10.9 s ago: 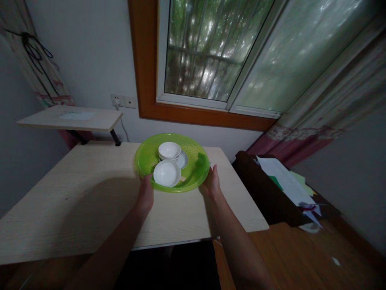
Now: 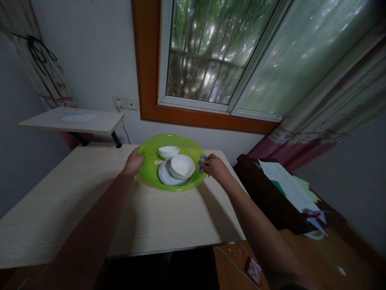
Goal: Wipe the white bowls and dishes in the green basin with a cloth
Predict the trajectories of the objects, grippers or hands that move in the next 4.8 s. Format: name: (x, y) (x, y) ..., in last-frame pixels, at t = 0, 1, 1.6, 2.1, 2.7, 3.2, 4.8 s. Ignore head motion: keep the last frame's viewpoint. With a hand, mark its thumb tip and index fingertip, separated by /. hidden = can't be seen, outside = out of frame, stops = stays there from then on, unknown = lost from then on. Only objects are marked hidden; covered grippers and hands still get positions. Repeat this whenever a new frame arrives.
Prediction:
small gray-blue cloth: (203, 164) (204, 164) (205, 158) (205, 160) (200, 178) (205, 160) (201, 157)
right hand: (203, 165)/(202, 167) (206, 166)/(205, 168) (208, 157)/(208, 161) (207, 157)/(209, 163) (203, 179)/(201, 182) (208, 160)/(208, 162) (202, 159)/(201, 159)

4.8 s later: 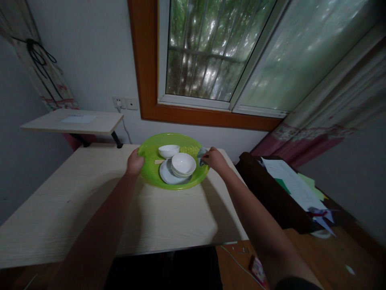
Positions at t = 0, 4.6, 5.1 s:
right hand: (203, 158)/(203, 158) (213, 166)/(203, 162) (214, 164)/(204, 160)

